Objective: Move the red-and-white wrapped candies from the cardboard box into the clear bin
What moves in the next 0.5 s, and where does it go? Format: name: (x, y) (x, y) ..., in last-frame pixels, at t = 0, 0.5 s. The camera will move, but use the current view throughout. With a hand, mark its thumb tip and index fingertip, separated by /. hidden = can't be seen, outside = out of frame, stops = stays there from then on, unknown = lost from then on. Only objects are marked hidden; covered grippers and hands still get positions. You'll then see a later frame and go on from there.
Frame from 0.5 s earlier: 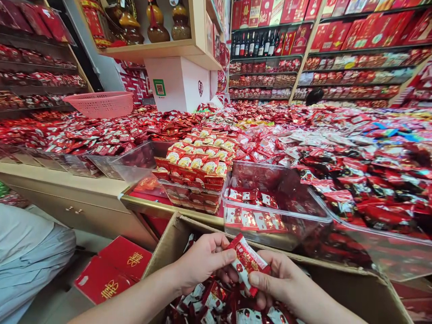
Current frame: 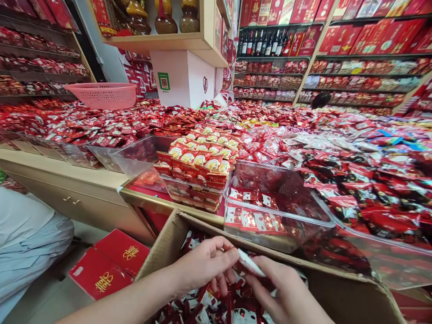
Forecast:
red-and-white wrapped candy: (250, 264) (298, 209)
left hand: (243, 250)/(238, 258) (232, 245)/(238, 254)
right hand: (249, 277)/(247, 279) (287, 210)/(286, 202)

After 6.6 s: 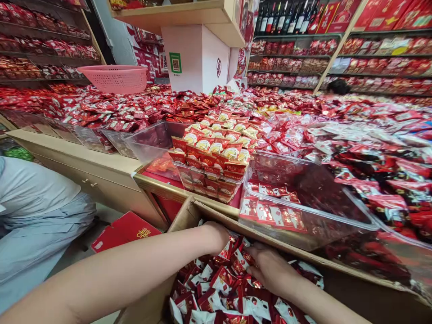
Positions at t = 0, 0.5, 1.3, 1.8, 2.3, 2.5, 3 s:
red-and-white wrapped candy: hidden hidden (263, 249) (257, 246) (285, 239) (298, 160) hidden
right hand: (252, 268)/(247, 257) (248, 269)/(247, 268) (273, 254)/(267, 251) (278, 246)/(272, 247) (300, 245)/(310, 238) (303, 175)/(312, 172) (251, 212)/(255, 204)

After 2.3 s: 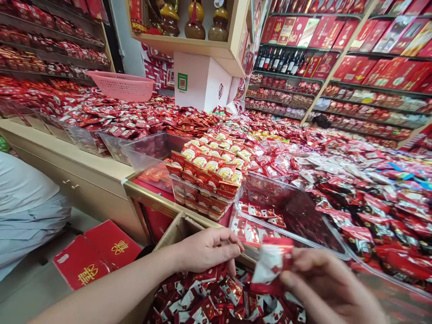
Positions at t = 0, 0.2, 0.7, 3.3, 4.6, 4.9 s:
red-and-white wrapped candy: (271, 265) (287, 189) hidden hidden hidden hidden
left hand: (242, 254)/(243, 254) (243, 249)/(242, 256) (240, 253)/(238, 261) (234, 317)/(247, 308) outside (224, 301)/(233, 299)
right hand: (285, 272)/(294, 266) (290, 203)/(298, 202) (242, 233)/(246, 226) (267, 204)/(269, 207) (272, 200)/(274, 196) (263, 204)/(266, 197)

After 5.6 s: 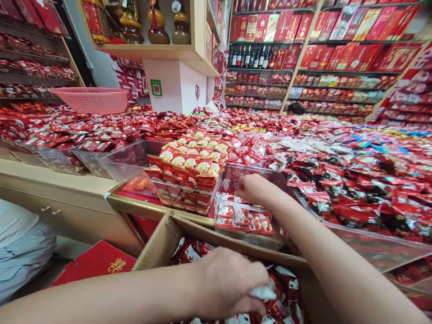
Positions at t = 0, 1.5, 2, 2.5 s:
red-and-white wrapped candy: (263, 293) (258, 177) (254, 198) (252, 196)
left hand: (263, 314)/(258, 286) (240, 175)/(242, 167) (248, 191)/(248, 187) (247, 193)/(245, 188)
right hand: (237, 192)/(240, 193) (266, 181)/(274, 179) (253, 278)/(249, 281) (235, 288)/(234, 282)

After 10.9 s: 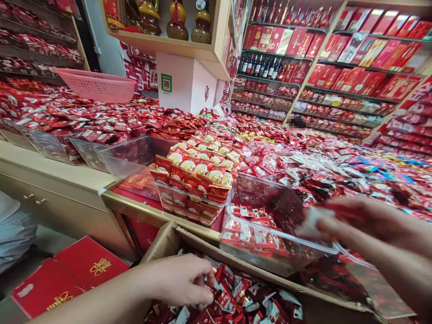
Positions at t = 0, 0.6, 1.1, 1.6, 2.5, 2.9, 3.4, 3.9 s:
red-and-white wrapped candy: (316, 224) (237, 231) hidden hidden hidden hidden hidden hidden
red-and-white wrapped candy: hidden hidden hidden hidden (263, 220) (271, 213) hidden hidden
left hand: (210, 306)/(211, 295) (193, 300)/(191, 289) (177, 318)/(196, 288) (190, 308)/(192, 310) (257, 204)/(249, 208) (262, 209)/(263, 202) (260, 247)/(258, 251) (267, 252)/(262, 253)
right hand: (318, 222)/(309, 211) (235, 239)/(239, 240) (240, 241)/(238, 241) (243, 235)/(245, 236) (273, 214)/(268, 216) (275, 222)/(276, 215) (271, 265)/(268, 254) (262, 263)/(254, 251)

